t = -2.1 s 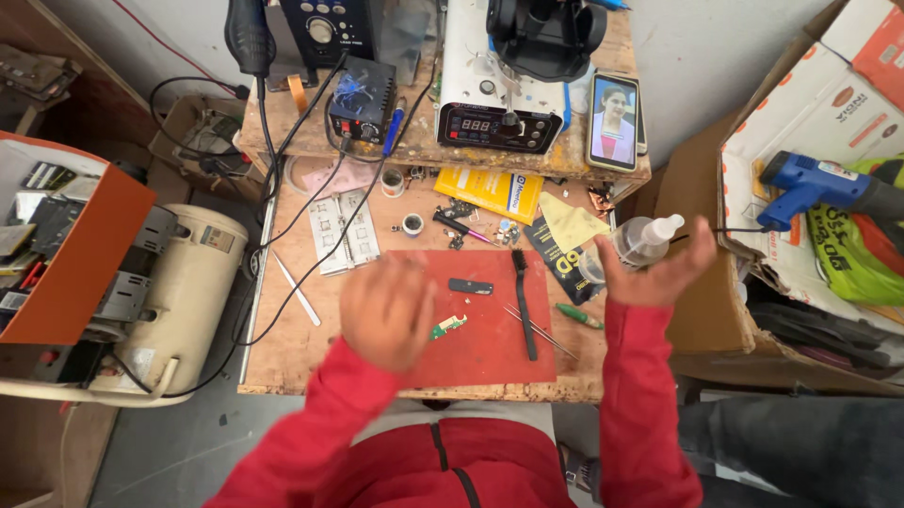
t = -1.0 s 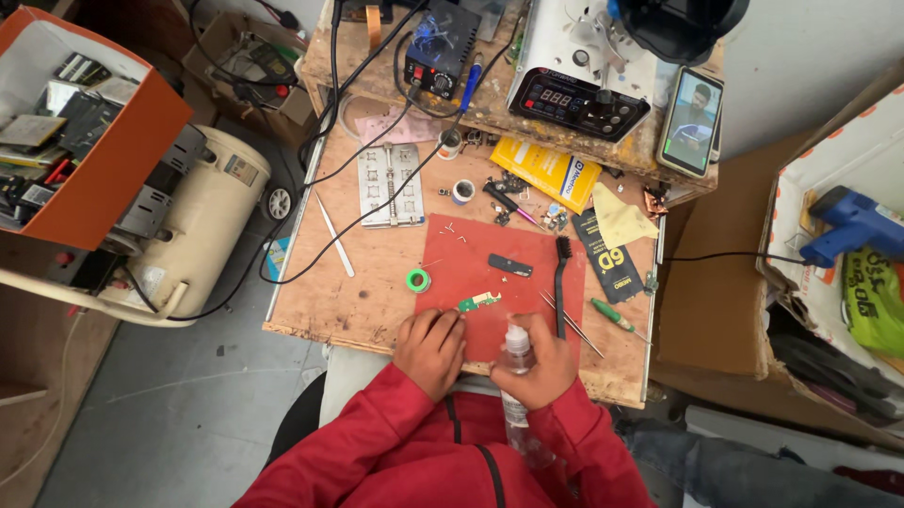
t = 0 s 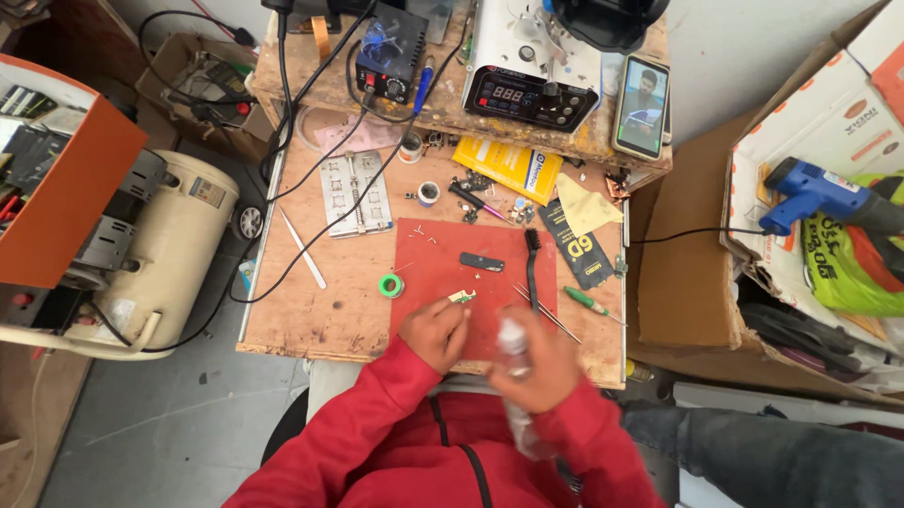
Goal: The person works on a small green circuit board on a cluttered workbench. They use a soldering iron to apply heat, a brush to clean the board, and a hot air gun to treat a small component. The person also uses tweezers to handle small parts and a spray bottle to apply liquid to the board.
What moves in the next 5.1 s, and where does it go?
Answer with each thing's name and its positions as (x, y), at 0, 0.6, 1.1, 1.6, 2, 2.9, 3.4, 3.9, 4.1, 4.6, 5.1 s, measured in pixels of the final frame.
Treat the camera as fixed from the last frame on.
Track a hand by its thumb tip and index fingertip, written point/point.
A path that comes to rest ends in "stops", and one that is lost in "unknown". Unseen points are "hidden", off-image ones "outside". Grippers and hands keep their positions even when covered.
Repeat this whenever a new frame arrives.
clear plastic spray bottle: (520, 388) (647, 225) stops
black cleaning brush: (533, 279) (533, 279) (533, 279) (533, 279) (525, 259) (480, 310) (483, 314) (483, 312) (485, 308) (486, 312) (492, 326)
left hand: (463, 319)/(455, 324) (431, 338)/(421, 341) (432, 336)/(435, 314) (427, 342)/(439, 310) (427, 343)/(440, 309) (429, 344)/(440, 309) (432, 345)/(442, 310) (431, 343)/(442, 309) (430, 344)/(441, 311) (431, 345)/(442, 311) (429, 345)/(438, 321)
right hand: (501, 362)/(508, 313) (641, 206)/(717, 183) (626, 220)/(718, 202) (638, 243)/(696, 248) (525, 257)/(536, 253) (473, 317)/(467, 302) (474, 320)/(471, 312) (475, 322)/(469, 313) (477, 314)/(473, 305) (478, 319)/(472, 317) (481, 327)/(486, 307)

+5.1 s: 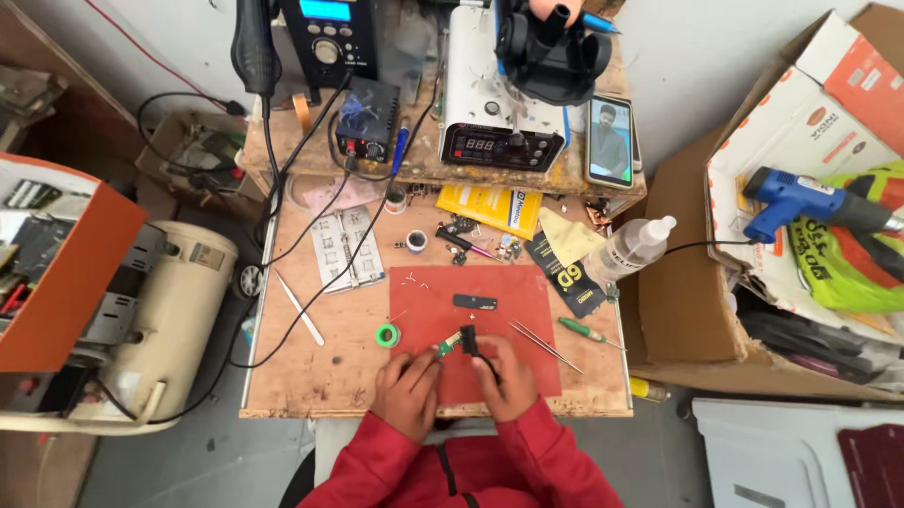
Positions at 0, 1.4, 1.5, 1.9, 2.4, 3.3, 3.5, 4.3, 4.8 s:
left hand: (431, 386)/(436, 361) (432, 358)/(428, 341) (432, 358)/(429, 343) (430, 360)/(433, 346) (433, 360)/(432, 344) (436, 365)/(429, 343) (436, 367)/(430, 345) (357, 314)/(346, 291) (182, 371)/(178, 360)
right hand: (479, 362)/(482, 341) (487, 349)/(488, 322) (486, 348)/(489, 321) (487, 347)/(484, 326) (486, 346)/(482, 329) (484, 346)/(481, 326) (484, 350)/(482, 330) (482, 347)/(481, 328) (479, 343)/(478, 328)

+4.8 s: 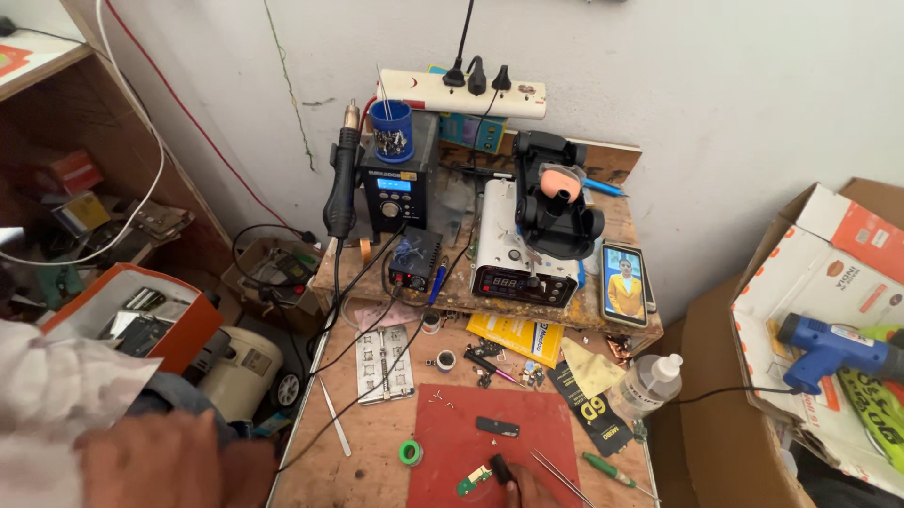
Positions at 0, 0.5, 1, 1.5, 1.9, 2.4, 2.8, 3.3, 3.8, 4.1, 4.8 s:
black cleaning brush: (513, 487) (514, 483) (514, 483) (506, 485) (516, 485) (514, 480) (517, 476) (514, 472) outside (516, 496) (515, 477)
left hand: (229, 469)/(228, 458) (219, 504)/(213, 497) (217, 502)/(207, 500) (216, 496)/(209, 494) (223, 459)/(217, 456) (231, 448)/(227, 444) (209, 469)/(207, 466) (210, 475)/(204, 475) (202, 469)/(201, 467) stops
right hand: (513, 473)/(512, 456) (515, 475)/(512, 459) (515, 476)/(514, 460) (511, 472)/(510, 454) (510, 467)/(509, 450) (512, 468)/(512, 449) (518, 468)/(516, 452) (517, 464)/(516, 447) outside/(515, 504) (515, 494)/(515, 475) (515, 473)/(516, 453)

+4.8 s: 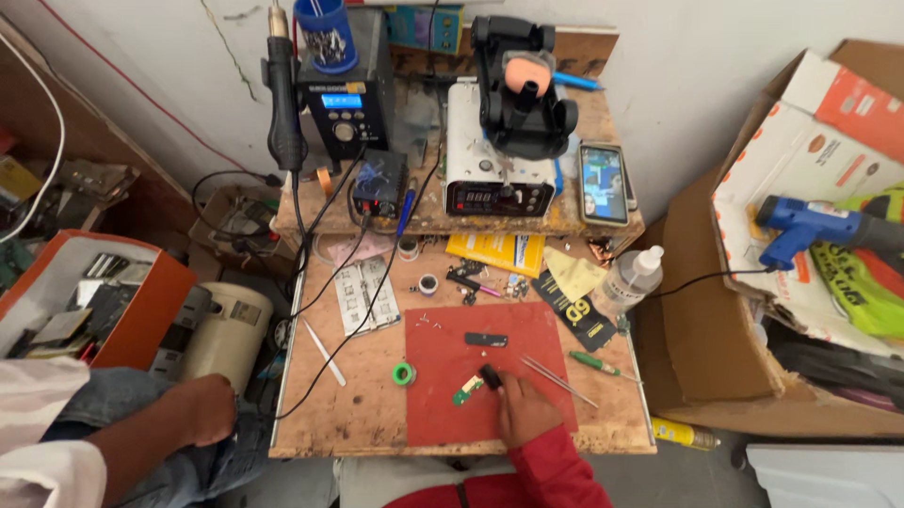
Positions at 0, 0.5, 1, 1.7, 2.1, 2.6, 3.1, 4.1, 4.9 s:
black cleaning brush: (503, 395) (504, 401) (498, 404) (484, 417) (501, 394) (487, 414) (485, 424) (501, 397) (507, 384)
small green circuit board: (468, 389) (454, 379) stops
left hand: (198, 429)/(194, 429) (470, 450)/(460, 413) (463, 436)/(458, 407) stops
right hand: (502, 392)/(502, 373) (503, 399)/(498, 382) (486, 406)/(481, 392) (485, 409)/(479, 397) (493, 403)/(491, 391) (488, 415)/(480, 401) (488, 410)/(478, 393) (498, 401)/(484, 386) (503, 394)/(491, 378)

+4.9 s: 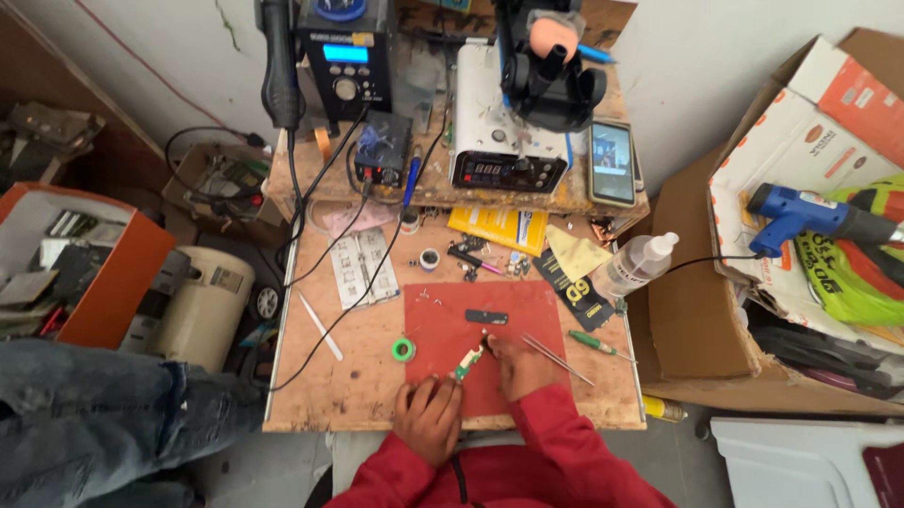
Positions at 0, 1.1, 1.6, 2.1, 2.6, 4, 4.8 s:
black cleaning brush: (501, 361) (490, 380) (512, 350) (531, 316) (519, 332) stops
small copper foil piece: (603, 230) (603, 230) (603, 230) (603, 230) (603, 230) (601, 227) (747, 298)
right hand: (496, 371)/(485, 354) (492, 374)/(476, 357) (515, 340)/(509, 324) (535, 344)/(525, 303) (620, 278)/(705, 250) (627, 265)/(610, 232) (764, 302)/(760, 292)

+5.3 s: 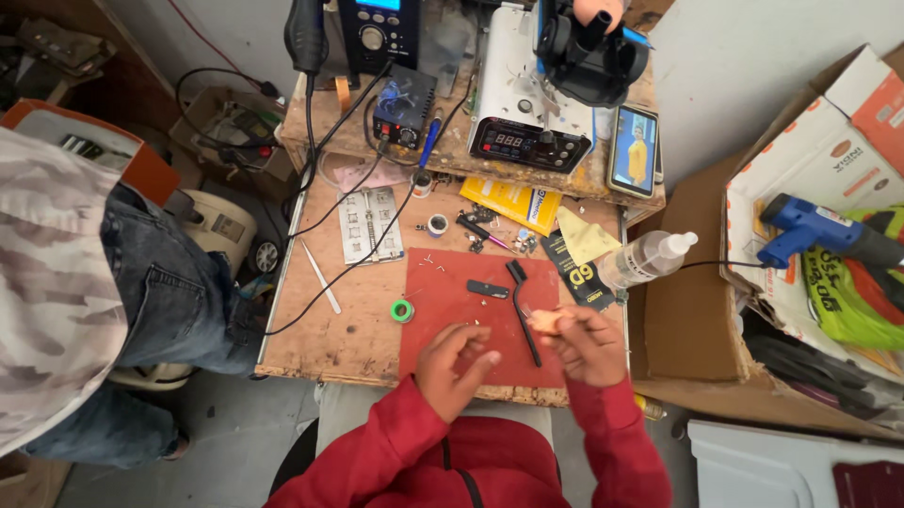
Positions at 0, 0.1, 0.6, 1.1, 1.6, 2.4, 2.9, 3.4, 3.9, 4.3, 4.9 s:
small copper foil piece: (545, 322) (512, 335) (491, 361) (495, 361) (491, 364) (506, 371) (504, 344) (481, 348) (480, 351) (487, 344) (488, 337)
black hot air gun handpiece: (307, 31) (307, 31) (307, 31) (307, 31) (307, 31) (307, 31) (307, 31) (307, 31) outside outside outside
left hand: (490, 357)/(484, 334) (498, 357)/(493, 334) (482, 361)/(482, 354) (470, 353)/(477, 348) (481, 351)/(479, 348) (505, 307)/(486, 253) (464, 333)/(463, 320) (293, 64)/(259, 52) (293, 33)/(284, 36) (269, 29)/(277, 33) (250, 6)/(248, 6)
right hand: (568, 325)/(565, 313) (535, 338)/(535, 326) (499, 359)/(493, 348) (515, 361)/(514, 356) (509, 366)/(509, 360) (524, 367)/(521, 363) (522, 355)/(522, 346) (496, 366)/(499, 357) (497, 367)/(500, 357) (504, 364)/(506, 351) (507, 357)/(509, 346)

